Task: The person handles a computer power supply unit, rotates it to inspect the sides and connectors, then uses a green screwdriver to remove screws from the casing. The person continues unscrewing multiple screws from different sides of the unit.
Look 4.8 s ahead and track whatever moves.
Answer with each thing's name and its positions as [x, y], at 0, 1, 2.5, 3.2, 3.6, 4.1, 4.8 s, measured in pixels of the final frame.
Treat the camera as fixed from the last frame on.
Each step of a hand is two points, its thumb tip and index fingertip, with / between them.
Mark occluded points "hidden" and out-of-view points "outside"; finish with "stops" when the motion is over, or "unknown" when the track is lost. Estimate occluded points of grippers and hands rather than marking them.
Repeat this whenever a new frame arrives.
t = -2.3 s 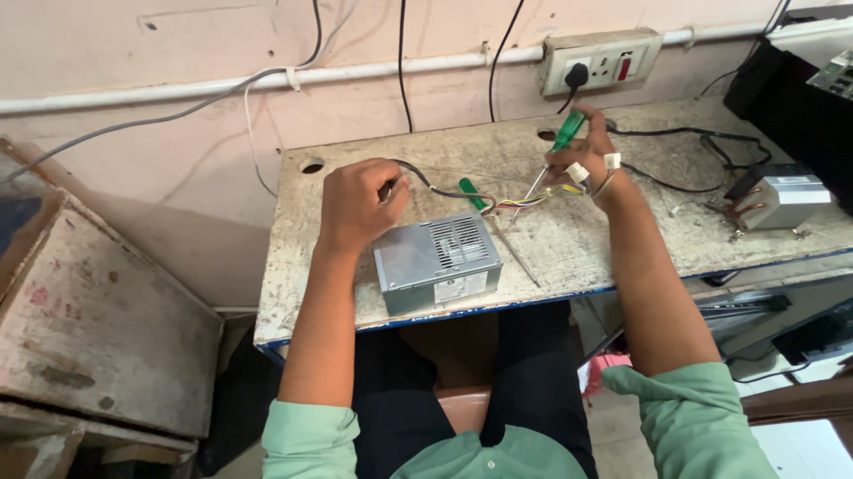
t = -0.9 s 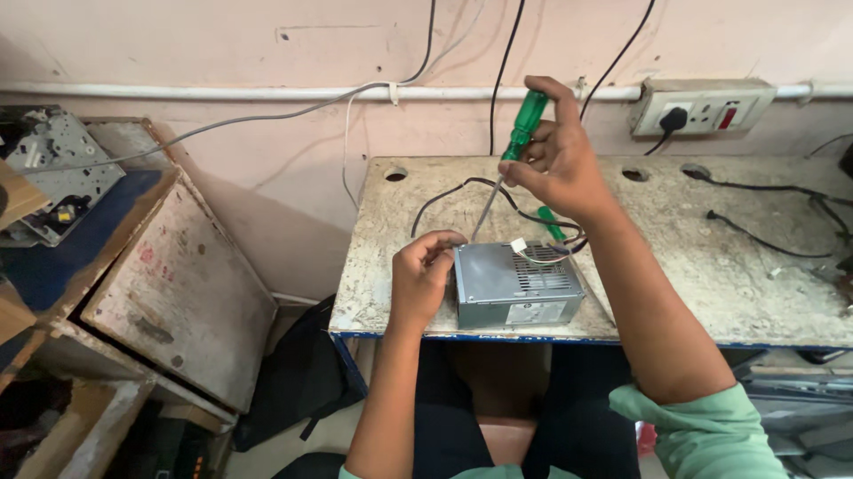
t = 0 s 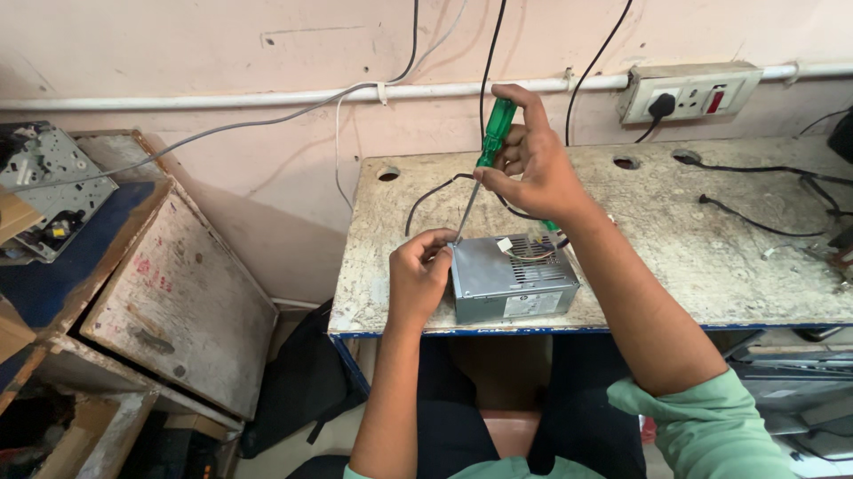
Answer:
grey metal power supply unit: [513, 277] [513, 277] [505, 277] [500, 278] [499, 276] [500, 276] [493, 279]
green-handled screwdriver: [485, 161] [490, 167] [459, 173] [470, 178] [476, 178] [474, 177] [464, 175]
right hand: [480, 174]/[501, 88] [485, 181]/[504, 97] [447, 144]/[448, 100] [463, 141]/[467, 105] [479, 137]/[477, 112] [457, 150]/[474, 107] [450, 115]/[452, 103]

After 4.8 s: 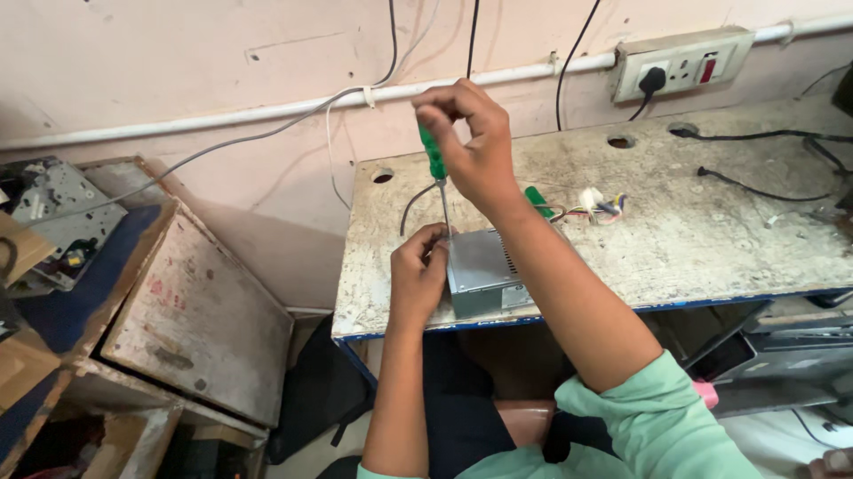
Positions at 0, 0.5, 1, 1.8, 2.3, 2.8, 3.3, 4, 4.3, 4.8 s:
green-handled screwdriver: [439, 172] [445, 170] [439, 170] [440, 173] [445, 170] [449, 169] [450, 171] [449, 172] [446, 173] [459, 176]
right hand: [417, 114]/[419, 101] [427, 126]/[432, 105] [425, 130]/[422, 100] [426, 134]/[421, 104] [441, 123]/[425, 96] [435, 125]/[429, 99] [434, 131]/[431, 97] [426, 143]/[427, 108] [422, 148]/[425, 108] [428, 142]/[428, 117]

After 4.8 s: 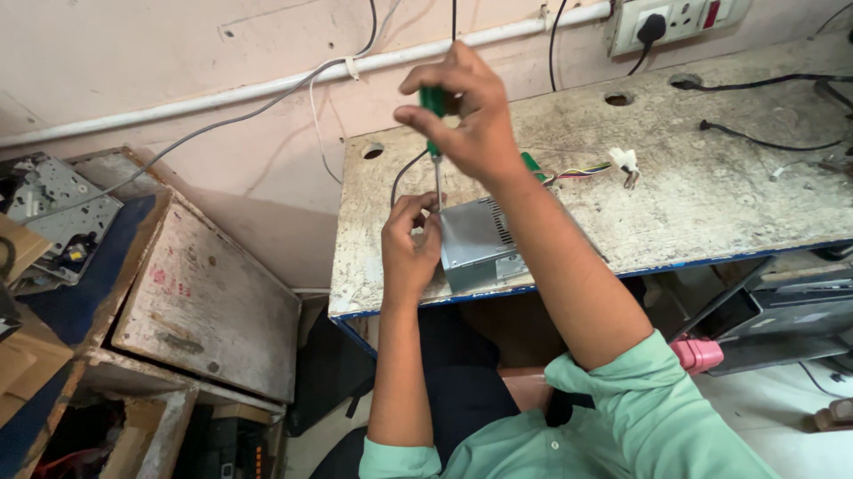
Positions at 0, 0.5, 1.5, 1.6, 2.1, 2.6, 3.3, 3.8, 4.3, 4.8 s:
grey metal power supply unit: [480, 242] [480, 244] [509, 231] [510, 232] [505, 232] [493, 234] [482, 238] stops
green-handled screwdriver: [435, 146] [440, 144] [658, 141] [655, 143] [650, 140] [596, 105] [470, 133] [472, 141] [477, 148] [457, 154]
left hand: [434, 218]/[441, 196] [434, 221]/[434, 193] [448, 215]/[444, 187] [450, 214]/[445, 187] [444, 214]/[438, 189] [430, 217]/[433, 210] [434, 238]/[442, 238] [450, 236]/[450, 237] stops
right hand: [400, 111]/[397, 84] [418, 94]/[421, 70] [675, 83]/[669, 86] [671, 83]/[665, 85] [660, 82]/[654, 87] [611, 28]/[596, 37] [477, 47]/[465, 51] [479, 67]/[469, 68] [492, 73]/[480, 68] [455, 102]/[459, 67]

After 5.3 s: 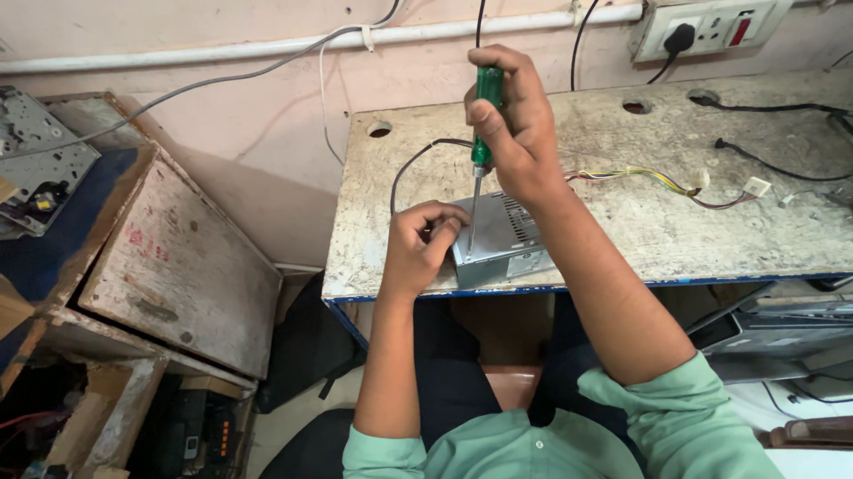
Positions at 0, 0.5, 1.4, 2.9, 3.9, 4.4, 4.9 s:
grey metal power supply unit: [501, 237] [501, 239] [487, 250] [488, 258] [492, 250] [487, 249] [526, 229]
green-handled screwdriver: [480, 160] [469, 166] [469, 182] [472, 191] [479, 192] [475, 195] [629, 84]
left hand: [455, 224]/[465, 225] [456, 227]/[463, 226] [464, 246]/[467, 248] [477, 252]/[483, 245] [461, 246]/[483, 238] [443, 235]/[475, 234] [487, 255]/[486, 217]
right hand: [475, 106]/[481, 63] [461, 136]/[464, 70] [440, 182]/[441, 125] [460, 182]/[437, 122] [458, 188]/[450, 119] [456, 197]/[444, 141] [672, 27]/[674, 13]

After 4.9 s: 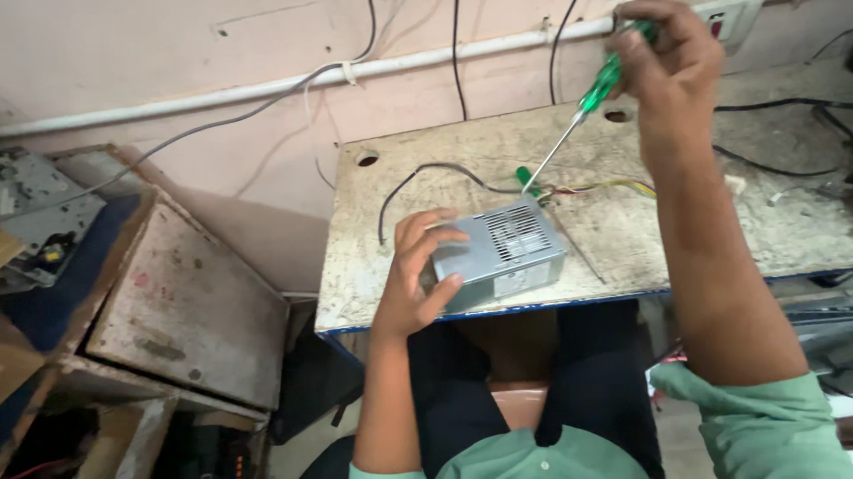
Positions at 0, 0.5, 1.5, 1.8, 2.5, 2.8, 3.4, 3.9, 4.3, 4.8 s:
grey metal power supply unit: [498, 254] [501, 255] [479, 206] [478, 207] [476, 209] [478, 210] [481, 233] [473, 213] [467, 214] [477, 224]
green-handled screwdriver: [588, 105] [649, 123] [654, 121] [653, 120] stops
left hand: [462, 283]/[460, 245] [482, 296]/[458, 214] [433, 219]/[418, 201] [455, 229]/[421, 195] [465, 247]/[413, 201] [476, 250]/[422, 197] [451, 234]/[429, 210] [441, 227]/[415, 197] [471, 247]/[402, 199] [476, 262]/[422, 205]
right hand: [621, 49]/[621, 36] [681, 84]/[687, 75] [687, 85]/[692, 74] [686, 85]/[691, 79] [683, 85]/[686, 81] [683, 86]/[685, 81] [684, 89]/[686, 82] stops

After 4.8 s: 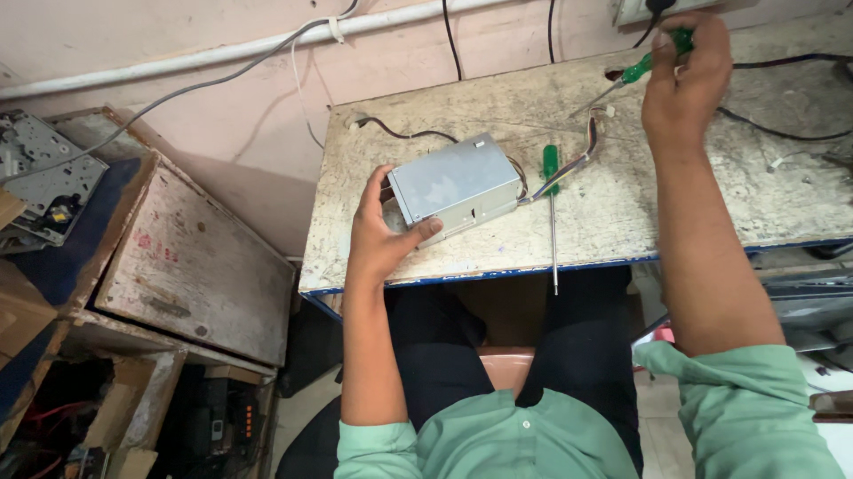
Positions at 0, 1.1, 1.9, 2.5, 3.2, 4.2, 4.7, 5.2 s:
grey metal power supply unit: [454, 188] [454, 190] [454, 189] [433, 194] stops
green-handled screwdriver: [629, 76] [634, 102] [640, 105] [527, 73] [424, 100] [394, 97] [385, 100] [397, 93]
left hand: [444, 225]/[394, 167] [384, 189]/[389, 163] [380, 188]/[390, 167] [377, 192]/[379, 193] [381, 196]/[370, 185] [368, 192]/[366, 188] [359, 190]/[358, 185] [373, 196]/[365, 176]
right hand: [667, 47]/[667, 36] [670, 35]/[664, 33] [671, 36]/[662, 36] outside [442, 27]/[429, 23] [390, 56]/[408, 14] [375, 75]/[401, 12] [394, 64]/[416, 3]

